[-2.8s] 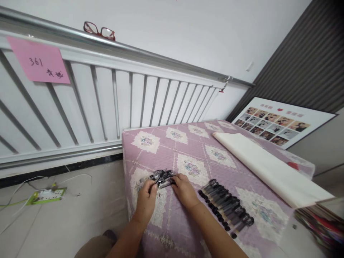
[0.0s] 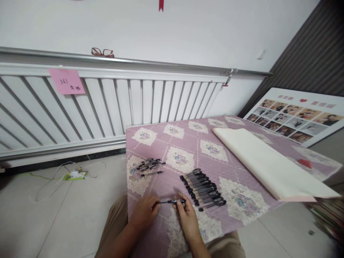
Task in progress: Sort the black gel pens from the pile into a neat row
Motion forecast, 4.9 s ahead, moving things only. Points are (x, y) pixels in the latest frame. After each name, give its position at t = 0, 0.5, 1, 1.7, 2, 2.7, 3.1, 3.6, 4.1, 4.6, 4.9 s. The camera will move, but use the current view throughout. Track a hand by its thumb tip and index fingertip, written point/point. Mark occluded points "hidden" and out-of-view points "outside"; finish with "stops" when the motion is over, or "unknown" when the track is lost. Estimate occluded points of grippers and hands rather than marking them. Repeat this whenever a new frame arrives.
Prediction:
black gel pen: (166, 202) (165, 203) (165, 203) (168, 209) (181, 209) (210, 208) (209, 207) (209, 207) (214, 206) stops
clear and black pen cap: (179, 201) (174, 203) (174, 202) (179, 205) (196, 206) (220, 204) (219, 203) (219, 203) (223, 203) stops
left hand: (158, 204)/(161, 204) (158, 204)/(161, 205) (157, 204)/(160, 205) (162, 215)/(164, 211) (158, 221)/(163, 202) (161, 217)/(164, 208) (161, 215)/(164, 208) (162, 216)/(164, 209) (161, 212)/(164, 206) (143, 175)/(145, 175) (147, 177)/(146, 178)
right hand: (178, 200)/(178, 193) (173, 201)/(173, 196) (172, 202)/(171, 197) (177, 203)/(178, 195) (195, 203)/(195, 199) (219, 190)/(218, 186) (216, 189)/(216, 186) (220, 191)/(217, 188) (189, 193)/(186, 190) (169, 202)/(166, 200) (169, 202)/(166, 199)

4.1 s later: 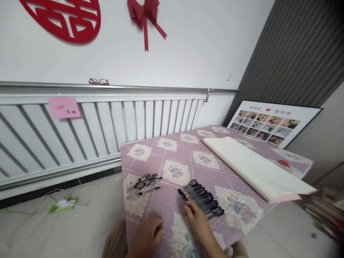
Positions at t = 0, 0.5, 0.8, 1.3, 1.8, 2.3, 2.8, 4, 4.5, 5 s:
black gel pen: (150, 191) (150, 191) (150, 191) (150, 191) (150, 191) (151, 192) (151, 206) (155, 215) stops
small silver pen tip: hidden hidden hidden (155, 206) (167, 218) (173, 216) (177, 215) (171, 217) stops
left hand: (160, 231)/(164, 225) (140, 193)/(142, 193) (144, 195)/(143, 196) (152, 207)/(153, 209) (163, 216)/(165, 219) (158, 193)/(158, 190) (158, 206)/(162, 205) (162, 217)/(165, 218) stops
right hand: (186, 206)/(183, 204) (168, 219)/(165, 217) (168, 219)/(165, 217) (169, 219)/(166, 211) (168, 219)/(165, 217) (172, 217)/(170, 214) (173, 213)/(172, 215) (171, 217)/(169, 215) (170, 220)/(168, 218) (169, 220)/(168, 219)

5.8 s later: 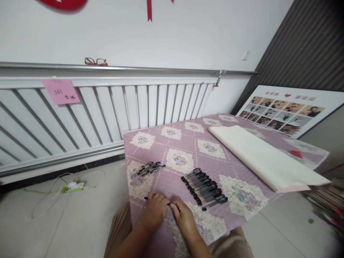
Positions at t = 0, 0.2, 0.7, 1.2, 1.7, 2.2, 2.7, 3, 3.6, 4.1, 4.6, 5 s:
small silver pen tip: (175, 203) (176, 203) (177, 202) (178, 203) (178, 202) (178, 202) (177, 201) (176, 201) (175, 196) (172, 199) stops
left hand: (167, 204)/(170, 205) (166, 203)/(170, 204) (165, 202)/(168, 196) (165, 201)/(168, 202) (164, 201)/(167, 202) (163, 202)/(167, 203) (163, 201)/(167, 202) (164, 200)/(167, 202) (163, 199)/(166, 199) (155, 185)/(157, 182) (154, 172)/(156, 172) (154, 175)/(156, 176)
right hand: (172, 203)/(170, 208) (172, 203)/(170, 205) (175, 202)/(174, 203) (176, 200)/(178, 209) (177, 201)/(175, 200) (176, 201)/(175, 199) (176, 201)/(175, 198) (176, 200)/(176, 207) (180, 199)/(180, 196) (179, 199)/(179, 196) (178, 200)/(176, 199) (178, 200)/(176, 199)

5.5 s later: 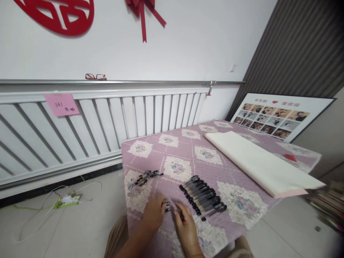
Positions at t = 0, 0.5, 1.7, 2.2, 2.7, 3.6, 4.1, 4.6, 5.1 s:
black gel pen: (157, 214) (157, 214) (157, 213) (157, 213) (159, 213) (160, 215) (167, 219) (207, 213) (213, 211)
clear and black pen cap: (167, 204) (169, 207) (182, 209) (178, 209) (170, 213) (170, 214) (177, 216) (220, 210) (222, 207)
left hand: (163, 203)/(167, 202) (168, 210)/(170, 203) (156, 213)/(161, 213) (158, 214)/(161, 214) (158, 215)/(161, 215) (158, 218)/(162, 218) (159, 218)/(161, 213) (156, 214)/(159, 210) (156, 214)/(160, 211)
right hand: (175, 210)/(174, 204) (172, 213)/(171, 208) (180, 209)/(183, 200) (178, 209)/(180, 204) (174, 212)/(173, 208) (173, 213)/(171, 210) (180, 212)/(179, 208) (224, 209)/(223, 208) (226, 199)/(225, 199)

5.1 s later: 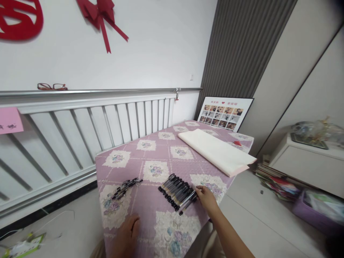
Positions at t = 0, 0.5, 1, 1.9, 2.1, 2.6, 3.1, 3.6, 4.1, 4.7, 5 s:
left hand: (136, 221)/(140, 218) (136, 221)/(139, 217) (135, 221)/(139, 218) (137, 220)/(141, 216) (137, 219)/(141, 216) (126, 201)/(129, 195) (125, 191)/(128, 187) (128, 193)/(130, 190) (129, 193)/(131, 191) (132, 195)/(134, 192) (132, 194)/(135, 193)
right hand: (196, 187)/(195, 188) (194, 187)/(193, 189) (198, 189)/(196, 190) (172, 204)/(171, 206) (156, 214)/(155, 213) (156, 215)/(154, 213) (155, 214)/(154, 213) (154, 213)/(154, 213) (155, 214)/(154, 215) (157, 215)/(155, 217) (156, 211)/(155, 214)

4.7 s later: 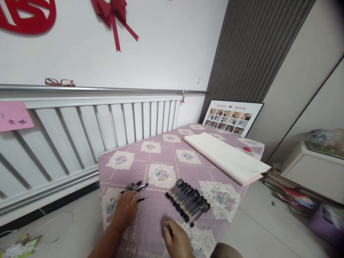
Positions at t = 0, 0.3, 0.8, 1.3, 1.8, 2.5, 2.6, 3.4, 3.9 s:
black gel pen: (133, 201) (132, 200) (121, 181) (122, 179) (128, 189) (131, 196) stops
small silver pen tip: hidden hidden (139, 186) (138, 184) (141, 188) (138, 193) stops
left hand: (137, 201)/(139, 198) (137, 201)/(140, 199) (123, 178)/(125, 179) (125, 176)/(126, 178) (131, 188)/(134, 189) (133, 196)/(135, 199) stops
right hand: (165, 226)/(163, 229) (164, 221)/(162, 224) (156, 207)/(156, 205) (142, 187)/(143, 187) (145, 190)/(146, 192) (144, 196)/(147, 197) (143, 196)/(146, 198) (142, 199)/(143, 200) (142, 199)/(143, 200)

